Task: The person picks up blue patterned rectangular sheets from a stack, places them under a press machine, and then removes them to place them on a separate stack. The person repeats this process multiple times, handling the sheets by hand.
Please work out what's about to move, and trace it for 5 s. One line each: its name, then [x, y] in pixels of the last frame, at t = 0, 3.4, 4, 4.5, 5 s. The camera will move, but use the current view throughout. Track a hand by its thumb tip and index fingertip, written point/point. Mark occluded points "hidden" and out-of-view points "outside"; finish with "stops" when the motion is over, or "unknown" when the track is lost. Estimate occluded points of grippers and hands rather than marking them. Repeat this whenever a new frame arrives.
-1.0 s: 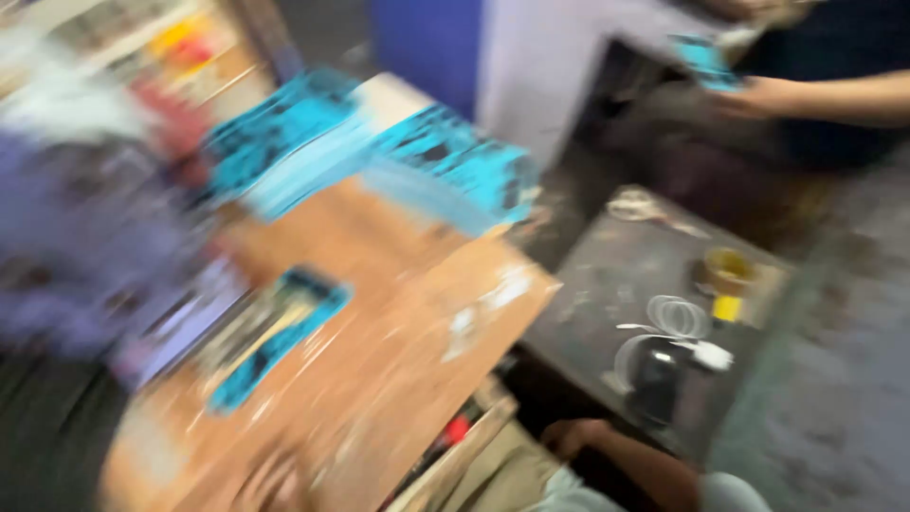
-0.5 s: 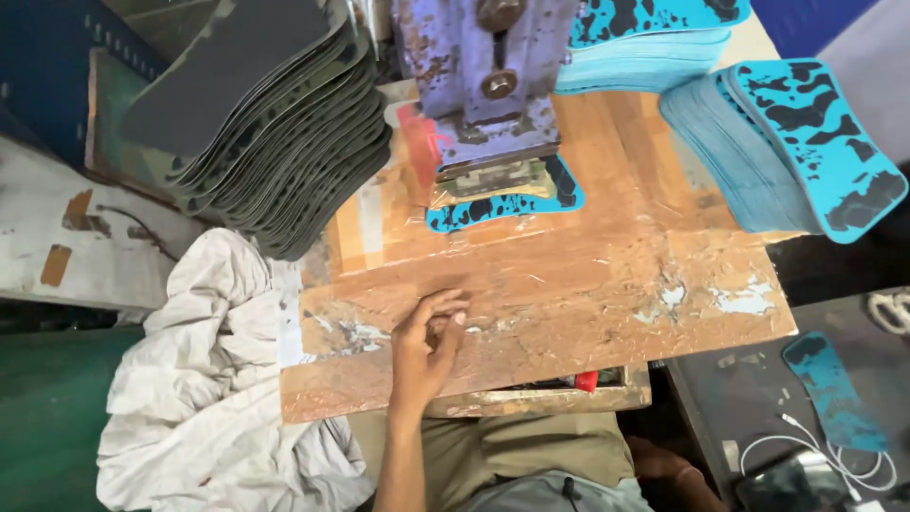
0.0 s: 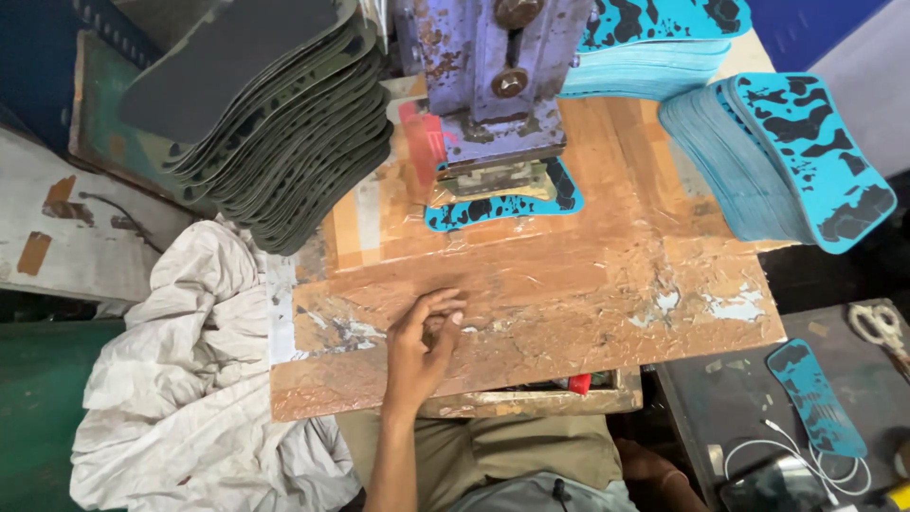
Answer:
blue sheet with black pattern: [816, 398] outside outside outside [405, 291]

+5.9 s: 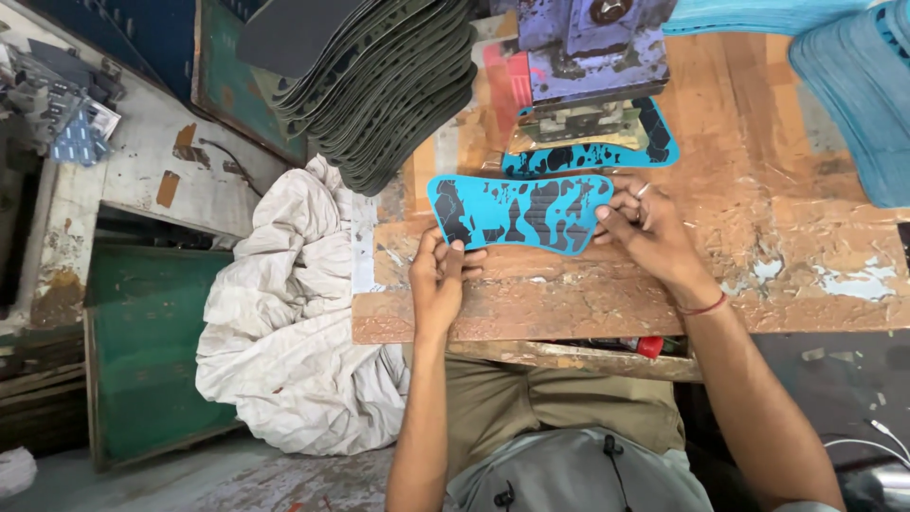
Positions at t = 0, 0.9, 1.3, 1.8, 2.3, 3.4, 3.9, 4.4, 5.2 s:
blue sheet with black pattern: [519, 212] [520, 217] [520, 218] [517, 218] [477, 290] [467, 286] stops
left hand: [457, 242]/[460, 231] [461, 248]/[462, 237] [463, 250]/[463, 237] [462, 250]/[462, 237] [446, 225]/[427, 187] [519, 222]/[516, 184] [520, 222]/[516, 185] [565, 207]/[560, 182] [588, 190]/[590, 167]
right hand: [600, 214]/[597, 185] [604, 213]/[604, 185] [609, 212]/[608, 183] [607, 214]/[605, 184] [687, 168]/[706, 129] [661, 169]/[665, 150] [659, 170]/[664, 151] [670, 160]/[675, 141] [675, 157]/[678, 142]

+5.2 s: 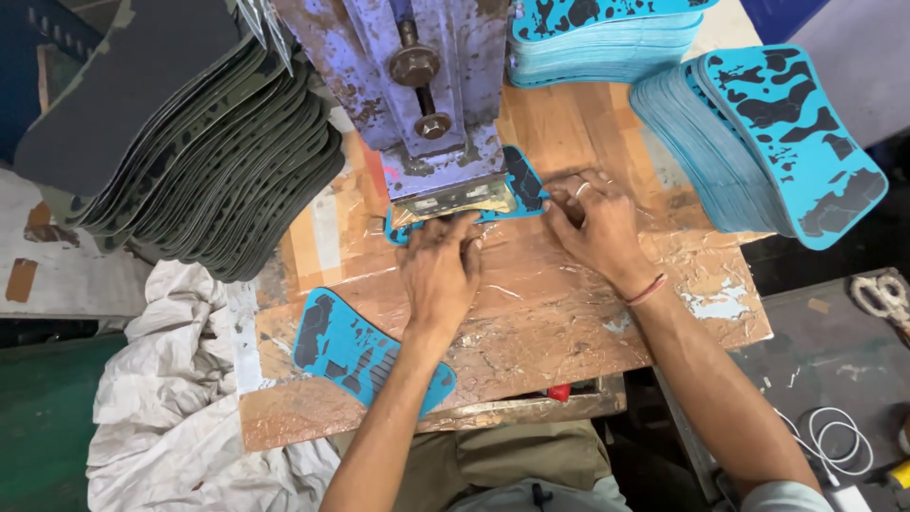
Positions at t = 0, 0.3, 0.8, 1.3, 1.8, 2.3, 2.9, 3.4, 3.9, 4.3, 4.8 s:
left hand: [476, 243]/[474, 221] [480, 236]/[481, 221] [472, 238]/[473, 229] [473, 280]/[471, 272] [470, 285]/[468, 272] [464, 284]/[471, 247] [472, 285]/[471, 256] [475, 255]/[470, 232] [480, 241]/[468, 215] [477, 232]/[464, 224] [475, 227]/[456, 231]
right hand: [550, 204]/[550, 190] [548, 205]/[548, 190] [548, 205]/[547, 191] [503, 235]/[505, 222] [491, 233]/[508, 233] [479, 242]/[493, 226] [477, 236]/[489, 233] [496, 285]/[498, 225] [499, 246]/[504, 211] [499, 227]/[509, 206] [500, 226]/[527, 202]

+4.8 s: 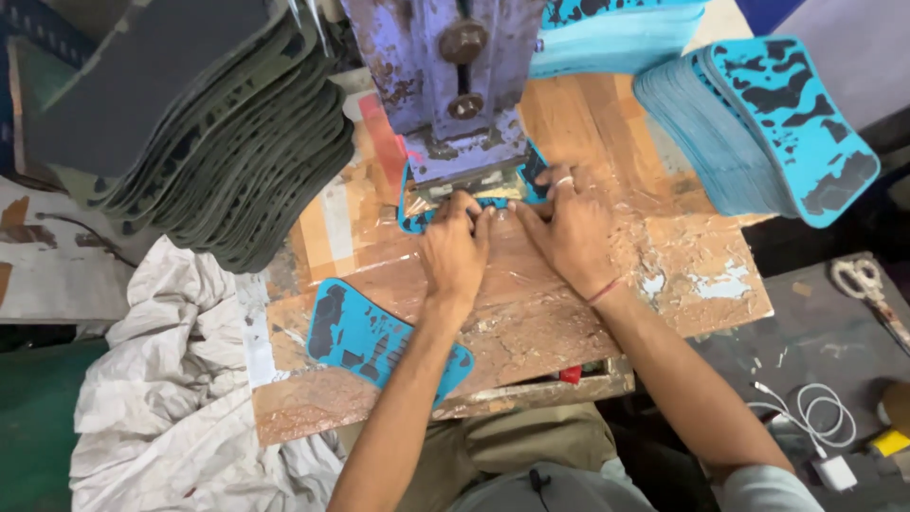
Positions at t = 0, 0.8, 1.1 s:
blue sheet with black pattern: [387, 346] [387, 346] [387, 373]
left hand: [490, 209]/[472, 214] [489, 346]/[449, 279] [422, 440]/[417, 359]
right hand: [516, 208]/[543, 183] [548, 286]/[570, 270] [559, 293]/[574, 288]

